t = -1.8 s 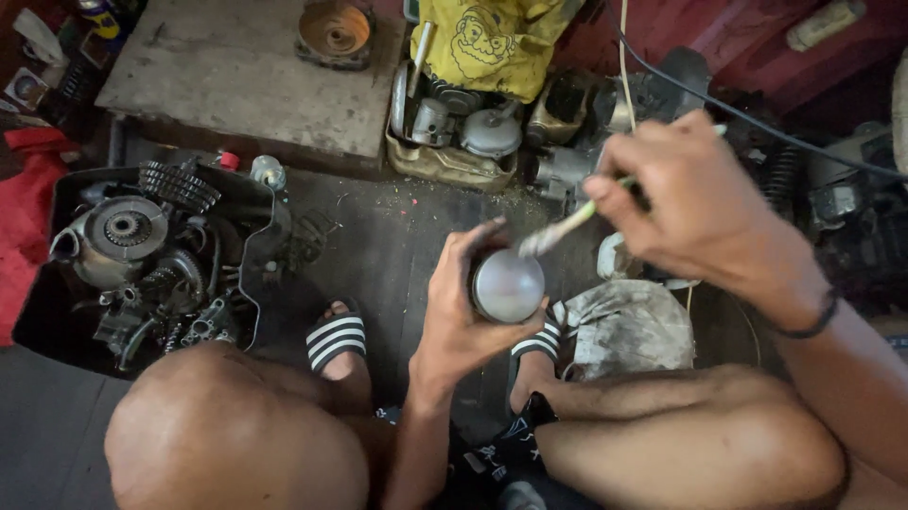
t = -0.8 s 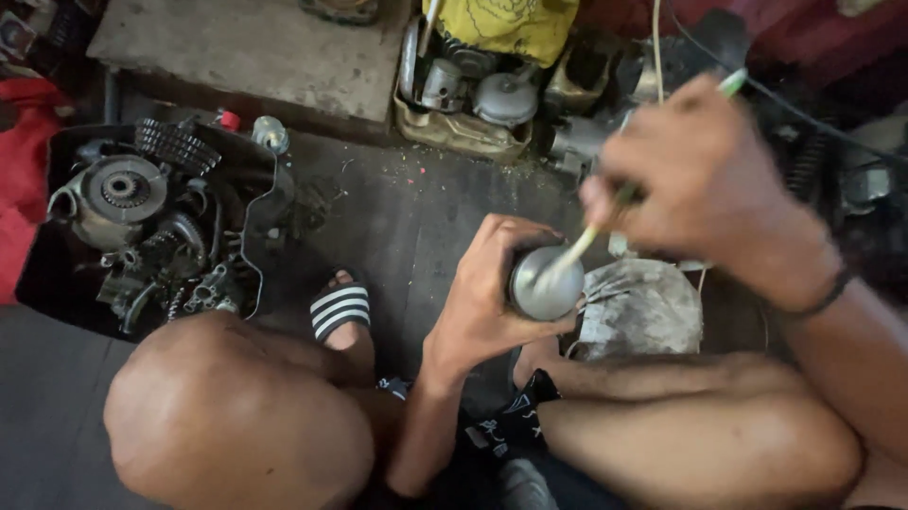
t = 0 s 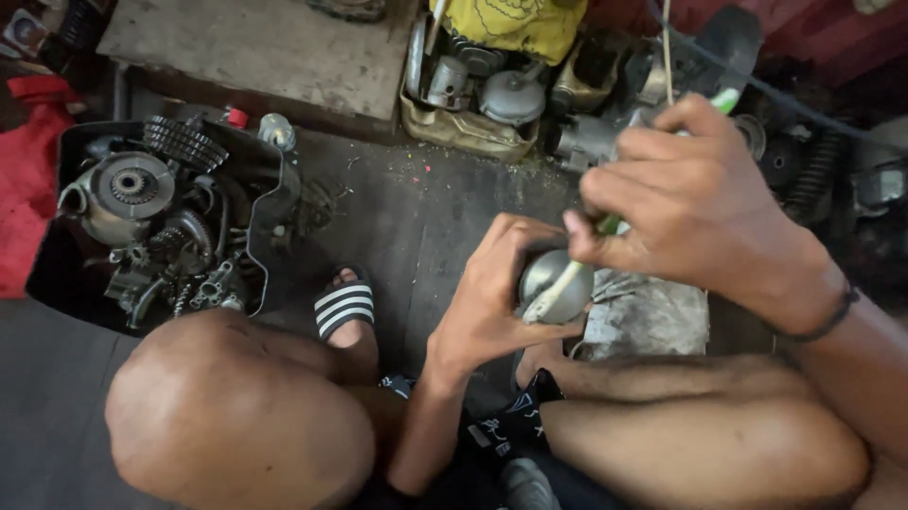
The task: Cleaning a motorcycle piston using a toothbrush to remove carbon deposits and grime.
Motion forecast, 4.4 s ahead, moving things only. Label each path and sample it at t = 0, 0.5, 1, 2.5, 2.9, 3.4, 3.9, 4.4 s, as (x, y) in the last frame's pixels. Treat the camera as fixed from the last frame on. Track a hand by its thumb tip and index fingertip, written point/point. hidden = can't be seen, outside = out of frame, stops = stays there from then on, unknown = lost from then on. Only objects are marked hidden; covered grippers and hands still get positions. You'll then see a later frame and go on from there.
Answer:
silver metal piston: (555, 286) (552, 280) (540, 270) stops
green and white toothbrush: (610, 227) (629, 208) (654, 170) (652, 171) (623, 215) (644, 182) (650, 166) (612, 220)
left hand: (575, 321)/(563, 243) (577, 314)/(565, 240) (570, 296)/(548, 229) (567, 300)/(544, 230) (563, 300)/(542, 231) (563, 296)/(541, 226) (564, 294)/(544, 229) (567, 302)/(548, 234)
right hand: (576, 195)/(610, 205) (593, 176)/(619, 188) (619, 149)/(648, 158) (619, 154)/(647, 154) (588, 191)/(618, 198) (615, 157)/(643, 163) (620, 145)/(650, 153) (580, 200)/(613, 204)

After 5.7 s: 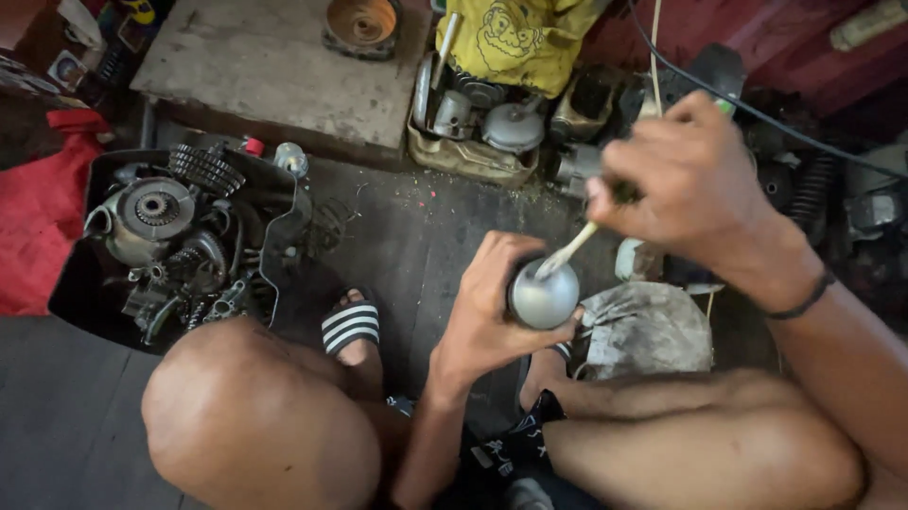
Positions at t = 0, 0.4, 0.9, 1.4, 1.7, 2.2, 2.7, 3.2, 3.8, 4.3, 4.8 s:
green and white toothbrush: (624, 194) (611, 234) (638, 193) (598, 246) (605, 241) (609, 248) (622, 212) (622, 205) (625, 203) (607, 225) (599, 252)
right hand: (595, 175)/(620, 178) (586, 202)/(608, 215) (608, 173)/(634, 176) (570, 226)/(597, 231) (572, 225)/(602, 226) (578, 220)/(611, 234) (596, 185)/(619, 189) (589, 184)/(614, 187) (591, 180)/(617, 180) (567, 206)/(600, 205) (565, 224)/(599, 234)

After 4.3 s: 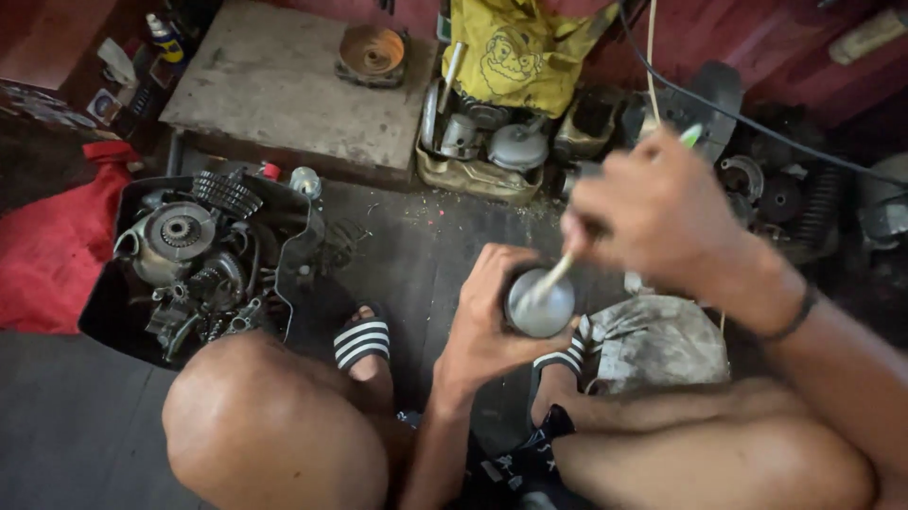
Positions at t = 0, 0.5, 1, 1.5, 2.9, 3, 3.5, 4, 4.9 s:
green and white toothbrush: (596, 231) (588, 258) (609, 236) (624, 212) (641, 212) (620, 255) (642, 212) (627, 225) (639, 210)
right hand: (556, 215)/(588, 212) (555, 232)/(588, 240) (577, 211)/(608, 218) (595, 194)/(624, 199) (609, 191)/(640, 199) (589, 224)/(617, 240) (610, 188)/(639, 197) (589, 207)/(625, 213) (606, 189)/(639, 198)

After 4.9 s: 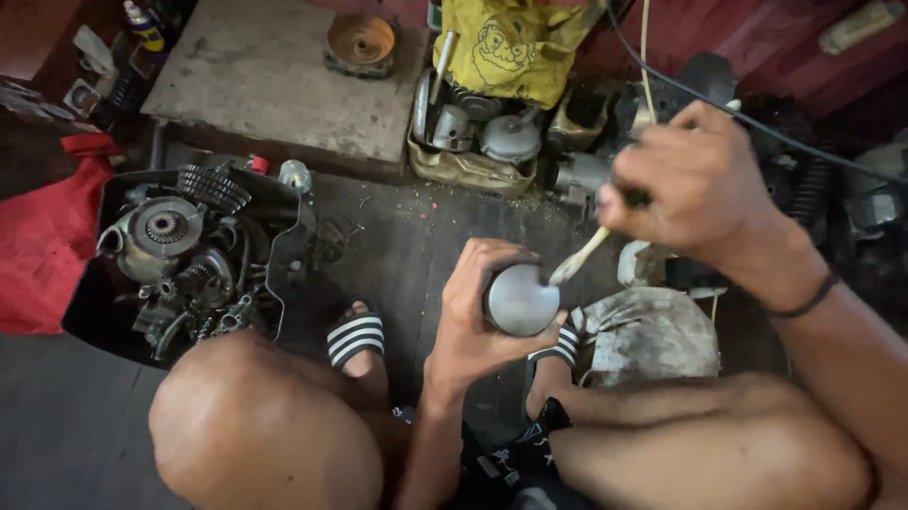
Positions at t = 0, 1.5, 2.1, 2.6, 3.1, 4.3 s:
silver metal piston: (522, 299) (532, 305) (544, 311) (537, 308) (523, 299) (518, 297)
green and white toothbrush: (636, 201) (608, 254) (594, 254) (611, 217) (617, 218) (638, 214)
left hand: (559, 326)/(533, 263) (563, 332)/(539, 268) (572, 336)/(553, 275) (564, 336)/(542, 272) (555, 325)/(528, 261) (553, 322)/(525, 260)
right hand: (603, 179)/(636, 189) (561, 228)/(595, 248) (555, 221)/(594, 244) (570, 190)/(606, 205) (569, 207)/(610, 212) (598, 188)/(650, 207)

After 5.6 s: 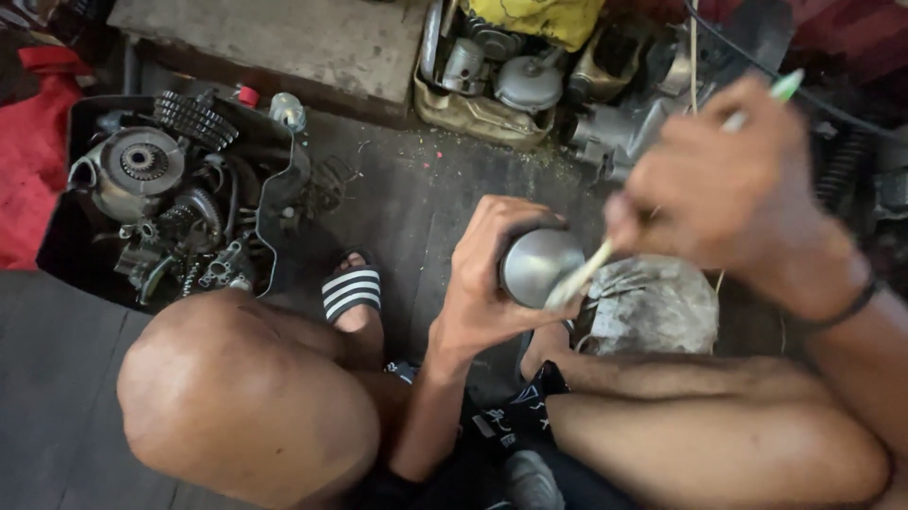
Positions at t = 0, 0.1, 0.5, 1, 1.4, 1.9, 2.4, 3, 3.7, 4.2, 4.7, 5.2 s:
silver metal piston: (543, 266) (543, 265) (552, 271) (560, 276) (568, 279) (565, 283) (559, 278) (551, 273) (534, 249) (534, 228) (537, 241) (539, 257)
green and white toothbrush: (651, 211) (689, 169) (633, 234) (666, 187) (644, 215) (638, 228) (662, 198) (664, 219) (684, 162) (636, 191) (650, 202) (666, 193)
left hand: (582, 301)/(556, 226) (585, 300)/(556, 224) (587, 300)/(567, 230) (591, 306)/(571, 233) (588, 306)/(582, 235) (588, 318)/(582, 240) (587, 317)/(571, 234) (580, 315)/(565, 229) (583, 297)/(546, 208) (486, 203)/(537, 182) (494, 204)/(543, 189) (500, 207)/(553, 208)
right hand: (613, 172)/(652, 200) (634, 143)/(710, 167) (576, 202)/(631, 225) (636, 145)/(681, 172) (594, 176)/(642, 205) (590, 193)/(642, 220) (624, 155)/(674, 182) (624, 176)/(674, 209) (663, 119)/(703, 153) (599, 159)/(633, 177) (608, 161)/(649, 188) (631, 152)/(672, 177)

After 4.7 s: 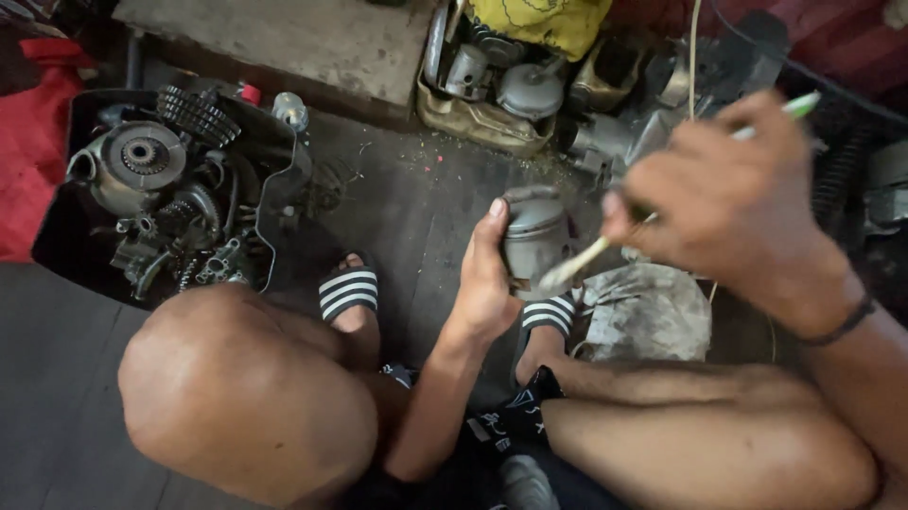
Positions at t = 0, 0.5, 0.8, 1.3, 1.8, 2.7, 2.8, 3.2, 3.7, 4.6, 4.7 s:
silver metal piston: (538, 246) (540, 262) (539, 255) (509, 228) (484, 221) (483, 226) (484, 228) (503, 234) (505, 236) stops
green and white toothbrush: (651, 211) (667, 202) (652, 219) (659, 200) (608, 251) (599, 278) (617, 249) (590, 295) (603, 291) (623, 256) (614, 269)
left hand: (497, 208)/(545, 196) (503, 211)/(555, 214) (502, 208)/(552, 208) (465, 215)/(516, 192) (446, 202)/(512, 180) (439, 204)/(496, 168) (441, 203)/(495, 169) (463, 211)/(513, 176) stops
right hand: (611, 169)/(651, 197) (634, 162)/(673, 187) (616, 179)/(642, 201) (659, 227)/(651, 186) (632, 276)/(553, 229) (612, 294)/(535, 270) (646, 277)/(557, 235) (606, 338)/(532, 287) (593, 363)/(541, 284) (666, 273)/(558, 253) (666, 297)/(554, 270)

